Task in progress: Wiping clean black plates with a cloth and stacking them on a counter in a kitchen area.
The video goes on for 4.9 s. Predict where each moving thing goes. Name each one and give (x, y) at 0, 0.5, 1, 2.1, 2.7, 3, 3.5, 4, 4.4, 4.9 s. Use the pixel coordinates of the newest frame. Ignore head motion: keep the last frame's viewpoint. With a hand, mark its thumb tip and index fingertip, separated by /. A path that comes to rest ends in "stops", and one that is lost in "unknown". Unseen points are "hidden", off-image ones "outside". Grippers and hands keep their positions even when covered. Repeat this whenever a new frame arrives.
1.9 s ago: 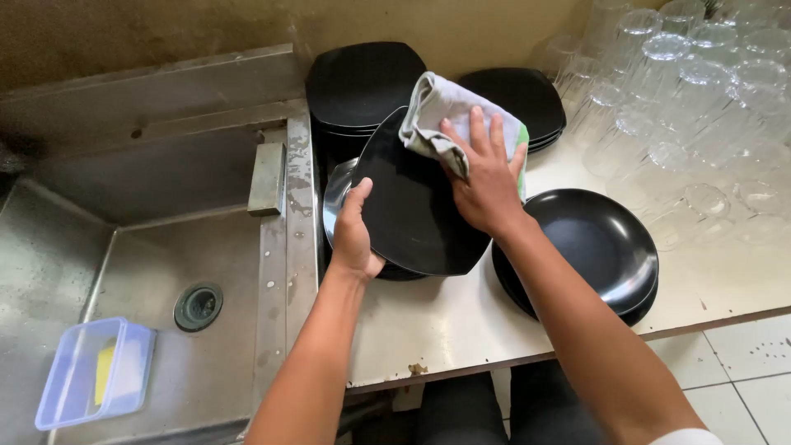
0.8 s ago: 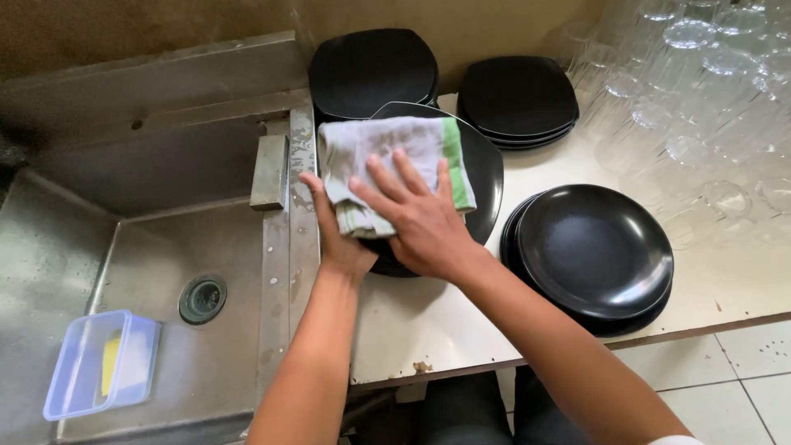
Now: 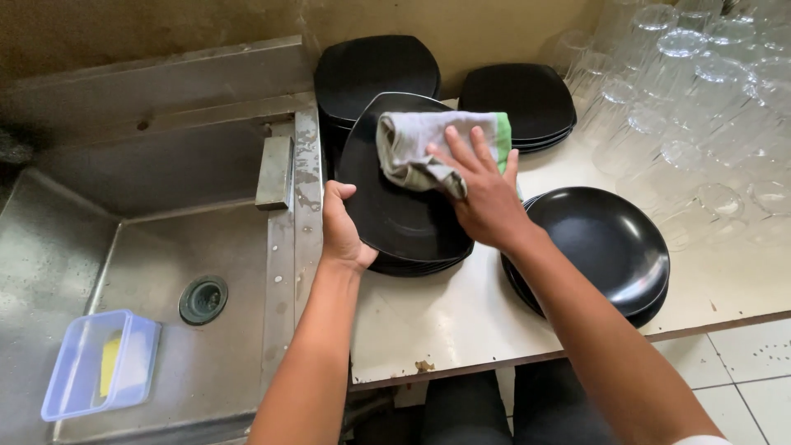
gray cloth with green stripe: (441, 148) (414, 212) (565, 201) (605, 171) (590, 176) (585, 179) (576, 191) (590, 166) (525, 90) (406, 202)
black square plate: (405, 177) (410, 175) (426, 153) (518, 98) stops
black square plate: (376, 72) (376, 72) (376, 72) (376, 72) (376, 72) (376, 72) (372, 87) (363, 107) (445, 191) (422, 183)
left hand: (358, 181)/(374, 174) (352, 176)/(366, 180) (359, 160)/(373, 152) (482, 118)/(457, 115) (519, 136)/(470, 111) (417, 98)/(398, 84) (328, 118)/(313, 129) (305, 139)/(321, 119) (367, 168)/(398, 162) (316, 162)/(376, 145)
right hand: (450, 191)/(429, 150) (439, 268)/(386, 229) (574, 224)/(584, 189) (626, 164)/(626, 157) (614, 170)/(610, 161) (608, 173)/(608, 166) (601, 181)/(598, 177) (622, 163)/(606, 142) (511, 117)/(508, 95) (418, 259)/(370, 222)

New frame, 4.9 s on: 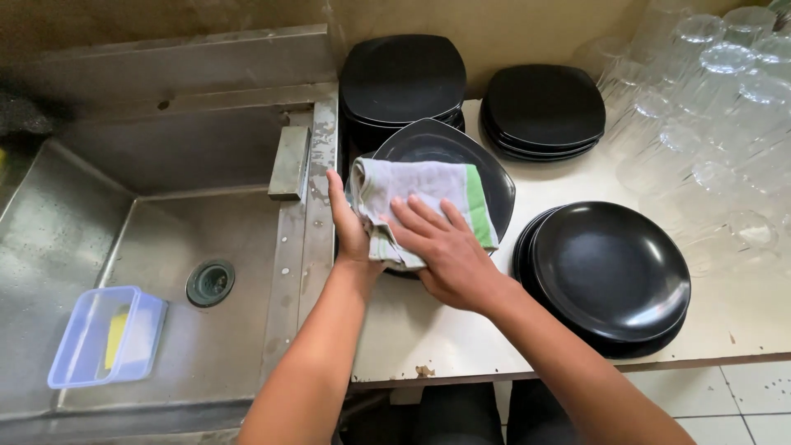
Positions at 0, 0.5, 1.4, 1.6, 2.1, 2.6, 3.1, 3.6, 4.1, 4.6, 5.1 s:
gray cloth with green stripe: (420, 208) (471, 129) (430, 249) (453, 236) (424, 185) (469, 148) (419, 241) (438, 148) (395, 228) (405, 234) (468, 158)
black square plate: (439, 192) (460, 215) (436, 192) (430, 193) (425, 204) (437, 205) (430, 195) (459, 212) (427, 188) (427, 190) (443, 214)
left hand: (331, 162)/(393, 148) (380, 166)/(431, 163) (375, 174)/(417, 197) (359, 171)/(382, 175) (348, 164)/(381, 158) (363, 169)/(392, 170) (368, 160)/(395, 164) (384, 167)/(422, 163) (325, 169)/(381, 157) (334, 178)/(383, 174) (382, 195)/(412, 186)
right hand: (428, 268)/(381, 225) (449, 177)/(448, 122) (440, 303)/(389, 266) (478, 291)/(438, 244) (432, 246)/(392, 192) (455, 193)/(454, 151) (425, 297)/(382, 255) (425, 200)/(413, 132) (418, 287)/(357, 241) (425, 287)/(366, 249) (457, 198)/(450, 158)

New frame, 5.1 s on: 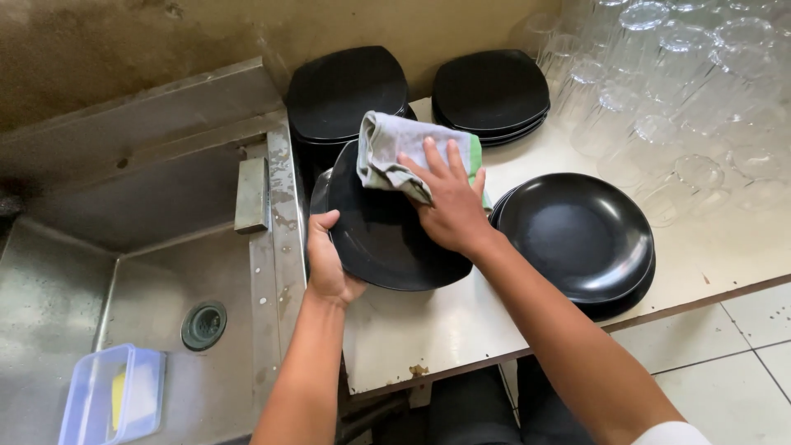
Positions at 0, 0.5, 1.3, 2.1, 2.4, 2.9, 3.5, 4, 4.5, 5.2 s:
gray cloth with green stripe: (418, 157) (375, 234) (455, 256) (470, 143) (487, 137) (551, 141) (557, 170) (560, 177) (562, 165) (394, 204)
black square plate: (398, 216) (388, 203) (418, 158) (487, 91) stops
black square plate: (346, 91) (346, 91) (346, 91) (346, 91) (346, 91) (346, 91) (346, 99) (337, 100) (353, 132) (402, 210)
left hand: (338, 209)/(368, 194) (288, 191)/(352, 174) (368, 167)/(387, 167) (450, 97)/(434, 110) (475, 102)/(429, 104) (452, 129)/(440, 144) (306, 135)/(301, 151) (293, 128)/(304, 131) (330, 182)/(340, 157) (288, 196)/(360, 175)
right hand: (415, 197)/(401, 160) (406, 286)/(343, 251) (491, 299)/(467, 256) (503, 187)/(491, 169) (507, 174)/(495, 158) (563, 155)/(566, 132) (572, 166)/(580, 148) (590, 168)/(576, 157) (596, 159)/(574, 136) (409, 263)/(354, 224)

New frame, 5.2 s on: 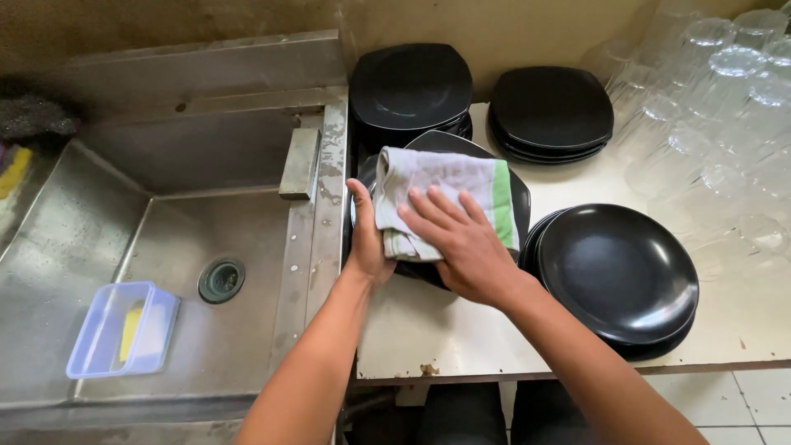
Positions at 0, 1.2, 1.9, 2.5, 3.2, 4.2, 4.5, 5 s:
gray cloth with green stripe: (442, 200) (441, 221) (504, 145) (441, 220) (421, 209) (426, 205) (437, 244) (519, 176)
black square plate: (451, 208) (456, 194) (452, 205) (454, 206) (433, 203) (440, 221) (444, 207) (438, 203)
left hand: (347, 170)/(419, 165) (366, 170)/(415, 173) (394, 188)/(414, 209) (362, 179)/(414, 186) (330, 169)/(388, 165) (337, 178)/(402, 170) (378, 160)/(431, 196) (365, 173)/(400, 184)
right hand: (444, 263)/(399, 212) (446, 282)/(395, 242) (499, 200)/(488, 141) (444, 276)/(400, 235) (427, 265)/(379, 222) (428, 257)/(383, 213) (453, 300)/(398, 260) (540, 230)/(514, 182)

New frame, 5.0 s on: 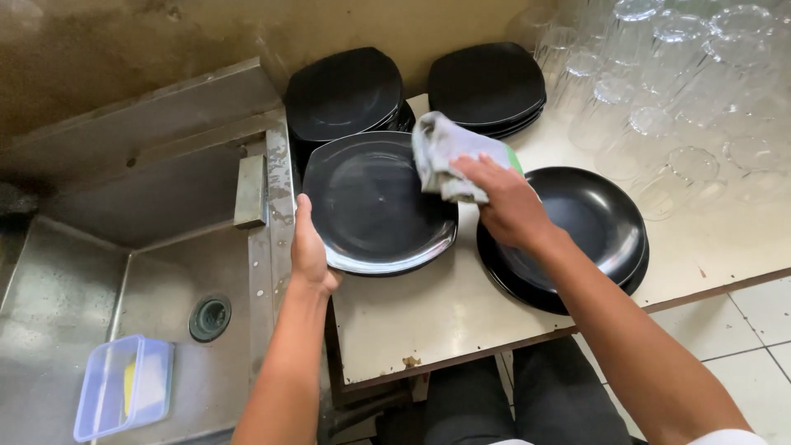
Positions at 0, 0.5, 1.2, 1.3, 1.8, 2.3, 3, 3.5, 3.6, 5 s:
gray cloth with green stripe: (457, 158) (594, 145) (530, 166) (527, 167) (528, 172) (539, 178) (537, 192) (552, 149) (540, 120) (398, 146)
black square plate: (379, 201) (409, 134) (482, 84) (480, 83) (488, 82) (480, 83) stops
black square plate: (344, 94) (344, 94) (344, 94) (344, 94) (344, 94) (344, 94) (336, 98) (359, 156) (393, 190) (389, 202)
left hand: (299, 189)/(341, 192) (346, 135)/(367, 132) (436, 86)/(427, 109) (447, 84)/(422, 100) (500, 127)/(439, 87) (383, 110)/(370, 117) (298, 132)/(305, 135) (314, 187)/(323, 167) (327, 184)/(353, 178) (306, 195)/(351, 195)
right hand: (490, 205)/(453, 165) (613, 143)/(612, 133) (540, 175)/(532, 157) (537, 178)/(532, 160) (538, 179)/(536, 157) (552, 180)/(561, 162) (554, 191)/(557, 179) (588, 140)/(551, 125) (535, 132)/(534, 116) (410, 201)/(376, 152)

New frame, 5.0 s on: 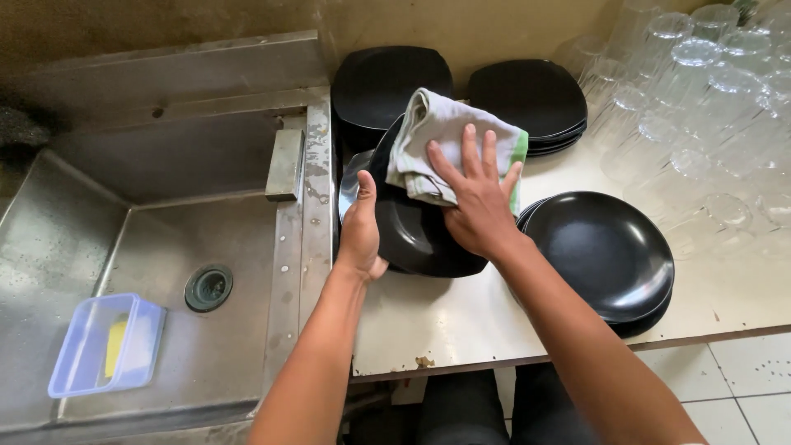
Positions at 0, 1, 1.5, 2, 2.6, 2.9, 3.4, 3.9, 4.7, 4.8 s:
gray cloth with green stripe: (452, 146) (387, 215) (420, 126) (388, 199) (425, 150) (438, 121) (458, 120) (408, 213) (393, 235) (402, 252)
black square plate: (433, 200) (414, 175) (415, 194) (397, 178) (405, 184) (408, 181) (412, 187) (403, 167) (386, 174) (387, 169)
left hand: (359, 179)/(398, 187) (330, 170)/(385, 175) (358, 174)/(405, 164) (294, 170)/(356, 155) (351, 171)/(386, 161) (357, 173)/(386, 165) (353, 175)/(397, 163) (337, 174)/(390, 159) (331, 175)/(363, 171) (340, 175)/(371, 170)
right hand: (452, 203)/(430, 149) (400, 269)/(351, 221) (398, 157)/(405, 117) (395, 254)/(344, 206) (422, 191)/(415, 155) (429, 164)/(427, 138) (439, 151)/(478, 123) (411, 262)/(393, 207) (415, 286)/(359, 250) (425, 301)/(372, 268)

